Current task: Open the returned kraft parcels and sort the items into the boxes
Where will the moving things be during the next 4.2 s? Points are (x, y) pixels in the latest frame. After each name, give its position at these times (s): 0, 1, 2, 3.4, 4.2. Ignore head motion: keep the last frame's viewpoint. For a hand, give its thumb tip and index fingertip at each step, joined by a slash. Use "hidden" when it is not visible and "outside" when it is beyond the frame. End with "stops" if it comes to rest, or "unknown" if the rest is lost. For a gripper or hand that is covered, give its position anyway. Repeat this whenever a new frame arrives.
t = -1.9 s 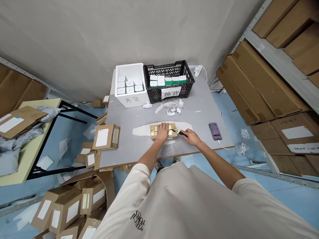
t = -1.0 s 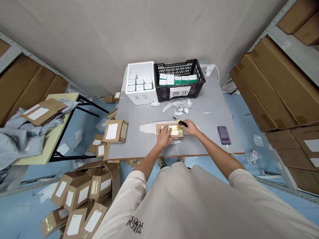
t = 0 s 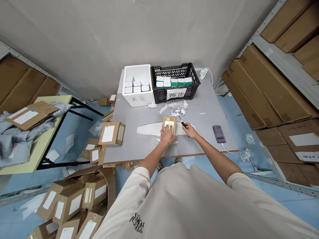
small taped kraft parcel: (169, 128) (163, 132) stops
black and yellow utility knife: (184, 125) (186, 131) (187, 138) (185, 136) (182, 135)
left hand: (175, 135)/(172, 126) (169, 139)/(171, 133) (169, 139)/(171, 134) (167, 131)/(169, 127) (167, 132)/(169, 126)
right hand: (183, 127)/(183, 126) (186, 133)/(184, 132) (185, 139)/(185, 140) (185, 138)/(181, 134) (182, 137)/(180, 132)

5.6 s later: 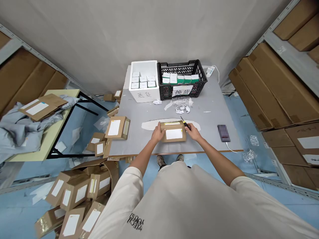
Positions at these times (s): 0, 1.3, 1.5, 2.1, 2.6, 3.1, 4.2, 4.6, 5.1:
small taped kraft parcel: (173, 131) (174, 129) (173, 124) (171, 123) (169, 124) (167, 124) (171, 122) stops
black and yellow utility knife: (186, 125) (189, 121) (185, 121) (174, 121) (170, 121) (170, 121) (179, 119) (192, 120) (196, 120)
left hand: (165, 130)/(160, 122) (163, 133)/(162, 127) (164, 134)/(165, 126) (164, 135)/(166, 126) (162, 136)/(165, 127) (161, 136)/(165, 127) (164, 131)/(165, 124) stops
right hand: (186, 127)/(186, 125) (188, 122)/(188, 121) (185, 121)/(185, 120) (173, 122)/(172, 122) (169, 122)/(169, 122) (168, 122)/(169, 123) (178, 121)/(179, 123) (190, 121)/(190, 123) (195, 122)/(196, 124)

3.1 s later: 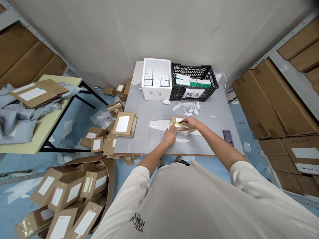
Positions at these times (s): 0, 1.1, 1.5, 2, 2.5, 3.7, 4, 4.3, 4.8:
black and yellow utility knife: (184, 122) (193, 122) (204, 123) (209, 124) (214, 125) (207, 128) (211, 134) (211, 133) (208, 130)
left hand: (174, 137)/(177, 128) (177, 132)/(178, 125) (178, 131)/(178, 124) (178, 131)/(178, 125) (189, 133)/(189, 126) (190, 131)/(192, 126) (190, 131)/(192, 125) (190, 131)/(192, 125) (190, 124)/(193, 119)
right hand: (183, 124)/(182, 124) (192, 123)/(192, 125) (203, 125)/(202, 126) (208, 126)/(208, 128) (215, 125)/(213, 129) (207, 129)/(207, 131) (211, 133)/(209, 135) (210, 132)/(209, 133) (209, 131)/(206, 129)

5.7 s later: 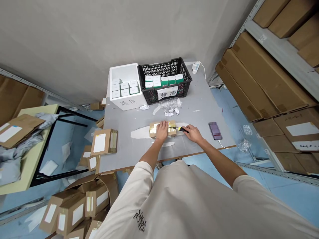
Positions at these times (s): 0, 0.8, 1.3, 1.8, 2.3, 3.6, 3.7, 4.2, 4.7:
black and yellow utility knife: (184, 130) (185, 128) (185, 126) (186, 127) (184, 129) (169, 124) (170, 123) (173, 128) (177, 124)
left hand: (166, 129)/(168, 122) (166, 129)/(168, 122) (166, 130)/(168, 122) (173, 128)/(173, 122) (171, 128)/(174, 123) (158, 136)/(155, 131) (158, 134)/(156, 129) (160, 128)/(159, 122) (165, 136)/(163, 124)
right hand: (184, 132)/(182, 127) (185, 130)/(182, 126) (186, 129)/(182, 125) (186, 129)/(183, 125) (185, 130)/(181, 126) (169, 126)/(168, 124) (170, 126)/(170, 123) (170, 127)/(170, 126) (173, 122)/(174, 122)

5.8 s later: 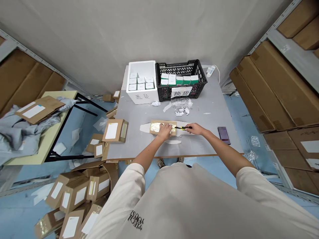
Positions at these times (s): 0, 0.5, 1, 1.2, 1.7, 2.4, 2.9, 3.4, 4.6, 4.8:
black and yellow utility knife: (186, 127) (182, 127) (182, 126) (180, 126) (187, 134) (186, 133) (184, 133) (183, 131) (178, 127) (180, 127)
left hand: (169, 135)/(171, 129) (170, 136)/(172, 130) (170, 136)/(172, 129) (170, 136)/(172, 130) (170, 136)/(172, 129) (169, 127)/(172, 123) (168, 128)/(171, 122) (168, 128)/(171, 123) (158, 133)/(153, 125) (160, 131)/(155, 126)
right hand: (186, 130)/(185, 131) (183, 129)/(183, 129) (184, 128)/(184, 128) (180, 128)/(182, 127) (184, 135)/(186, 137) (186, 134)/(184, 132) (183, 135)/(182, 130) (184, 133)/(183, 128) (177, 130)/(178, 127) (179, 130)/(180, 127)

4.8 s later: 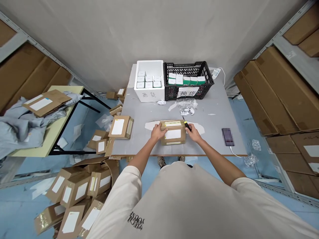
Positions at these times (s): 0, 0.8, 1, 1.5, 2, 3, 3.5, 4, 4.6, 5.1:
black and yellow utility knife: (187, 125) (193, 132) (203, 130) (207, 131) (208, 134) stops
left hand: (167, 129)/(162, 123) (164, 128)/(162, 123) (165, 131)/(163, 126) (167, 135)/(164, 128) (166, 135)/(164, 126) (165, 136)/(164, 132) (165, 143)/(168, 136) (164, 141)/(160, 132) (165, 142)/(165, 126) (165, 142)/(165, 125)
right hand: (186, 128)/(187, 125) (192, 128)/(192, 128) (201, 131)/(203, 131) (205, 132)/(209, 131) (188, 131)/(187, 127) (182, 125)/(180, 124) (180, 131)/(179, 124) (178, 132)/(179, 124) (187, 130)/(185, 122) (187, 129)/(185, 123)

